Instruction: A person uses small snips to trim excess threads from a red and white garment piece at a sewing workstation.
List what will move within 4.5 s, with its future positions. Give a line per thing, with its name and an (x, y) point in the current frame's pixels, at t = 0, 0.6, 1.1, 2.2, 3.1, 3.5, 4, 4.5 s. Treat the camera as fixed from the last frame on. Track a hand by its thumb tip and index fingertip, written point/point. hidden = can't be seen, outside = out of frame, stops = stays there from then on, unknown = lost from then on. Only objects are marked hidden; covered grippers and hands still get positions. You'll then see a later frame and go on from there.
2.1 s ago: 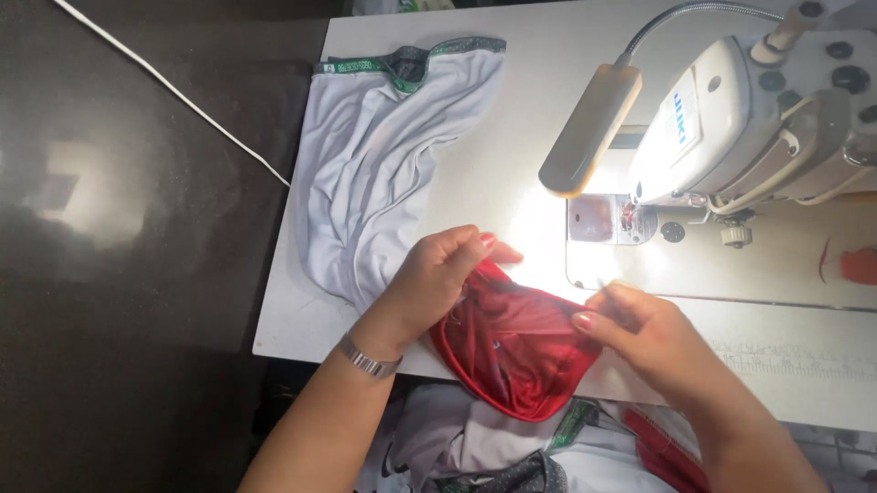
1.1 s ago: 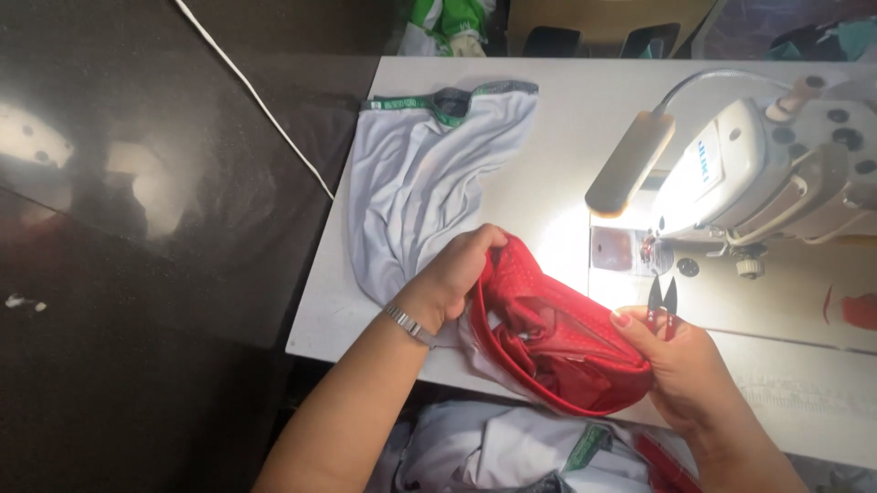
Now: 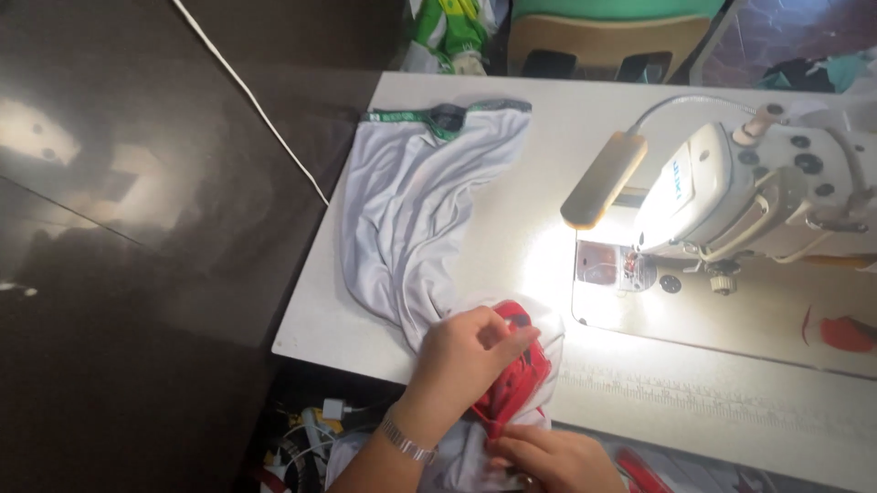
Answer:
red-handled thread snips: (560, 418) (611, 388) (585, 367) (575, 371) stops
left hand: (533, 330)/(505, 346) (547, 351)/(542, 325) (544, 359)/(544, 326) (531, 351)/(531, 326) (536, 357)/(534, 330) (534, 358)/(531, 316) (534, 354)/(531, 317) (537, 355)/(534, 331)
right hand: (507, 477)/(494, 445) (600, 399)/(601, 373) (572, 389)/(586, 364) (571, 392)/(575, 364) (571, 384)/(571, 366) (569, 383)/(571, 375) (568, 382)/(562, 369) (569, 384)/(570, 372)

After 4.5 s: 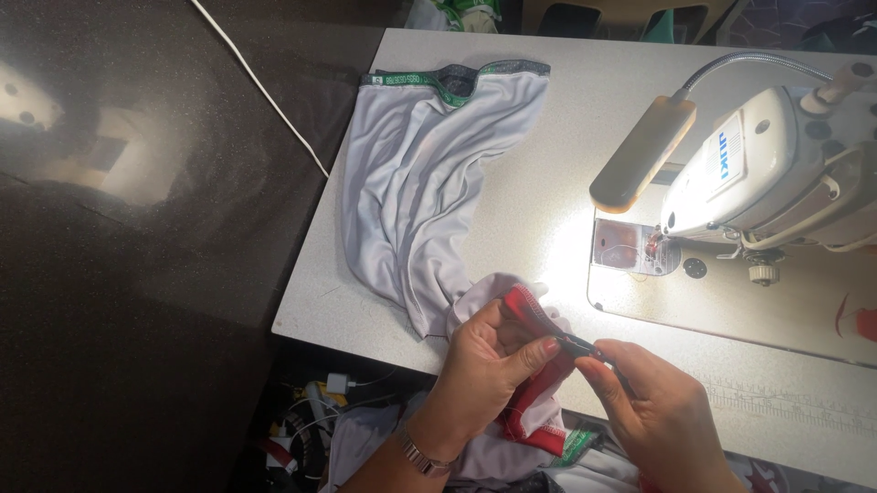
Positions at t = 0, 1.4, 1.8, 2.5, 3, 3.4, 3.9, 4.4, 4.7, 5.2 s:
red and white garment: (528, 363) (523, 300) (556, 339) (556, 376) (553, 359) (579, 356) (578, 360) (586, 354) (569, 354) (437, 305)
red-handled thread snips: (595, 356) hidden hidden (670, 338) (674, 362) (741, 371) (717, 339) (798, 343) (808, 344) (808, 344)
left hand: (556, 344)/(552, 317) (540, 276)/(547, 246) (556, 287)/(556, 275) (583, 349)/(561, 304) (548, 308)/(557, 269) (577, 289)/(598, 277) (555, 283)/(583, 275) (546, 286)/(530, 279) (547, 382)/(509, 366) (327, 257)/(320, 256)
right hand: (588, 373)/(588, 359) (856, 464)/(830, 414) (604, 325)/(624, 316) (624, 343)/(617, 358) (627, 375)/(620, 362) (686, 364)/(670, 342) (672, 338)/(663, 314) (764, 352)/(794, 319) (591, 370)/(592, 335) (569, 332)/(550, 335)

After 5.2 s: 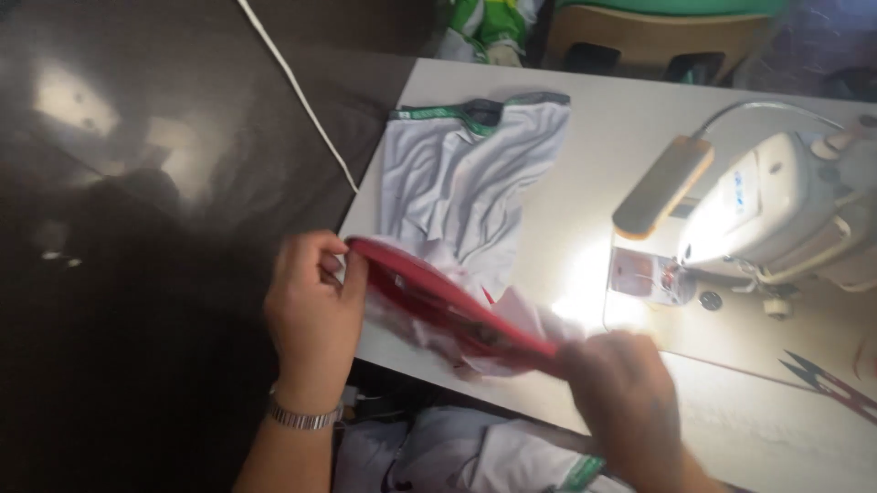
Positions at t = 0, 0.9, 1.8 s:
red and white garment: (459, 312) (551, 351) (510, 351)
left hand: (357, 262)/(351, 261) (455, 308)/(472, 297) (434, 267)/(438, 238)
right hand: (582, 348)/(563, 349) (681, 366)/(681, 366) (574, 434)/(590, 448)

